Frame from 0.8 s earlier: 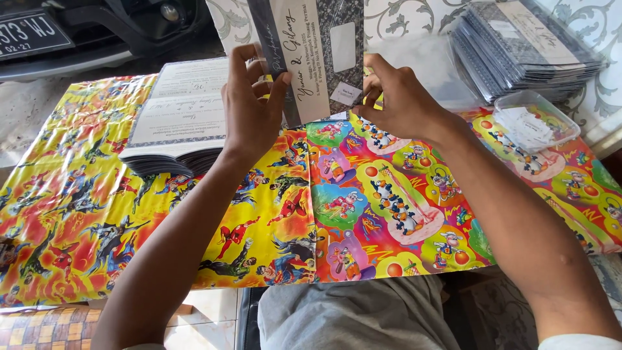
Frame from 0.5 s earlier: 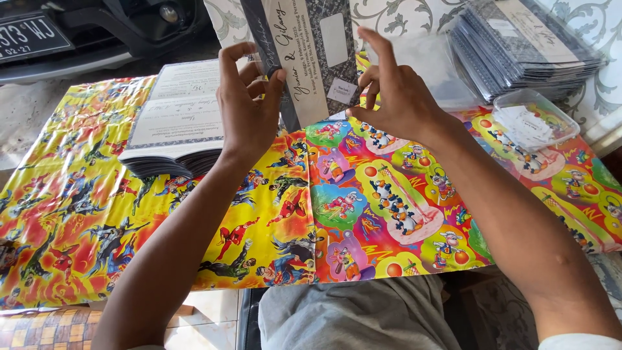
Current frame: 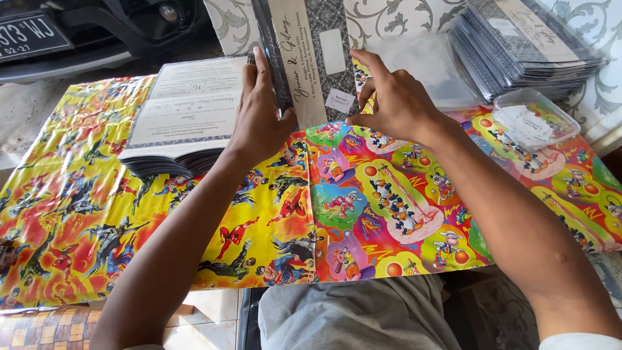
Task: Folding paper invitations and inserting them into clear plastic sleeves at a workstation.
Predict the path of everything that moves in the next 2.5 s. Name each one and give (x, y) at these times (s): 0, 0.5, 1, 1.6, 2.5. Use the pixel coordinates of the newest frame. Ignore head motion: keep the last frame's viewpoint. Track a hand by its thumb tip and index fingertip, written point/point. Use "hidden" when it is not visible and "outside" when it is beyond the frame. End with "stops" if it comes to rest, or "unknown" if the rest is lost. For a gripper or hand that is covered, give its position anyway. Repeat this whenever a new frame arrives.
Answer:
gray and cream invitation in a clear plastic sleeve: (311, 56) (316, 60) (311, 84) stops
left hand: (292, 112)/(255, 48) (301, 132)/(279, 52) (293, 131)/(293, 83) (306, 132)/(295, 96) (312, 139)/(296, 109)
right hand: (347, 127)/(352, 53) (339, 131)/(346, 74) (337, 128)/(344, 104) (337, 126)/(344, 107) (344, 118)/(348, 107)

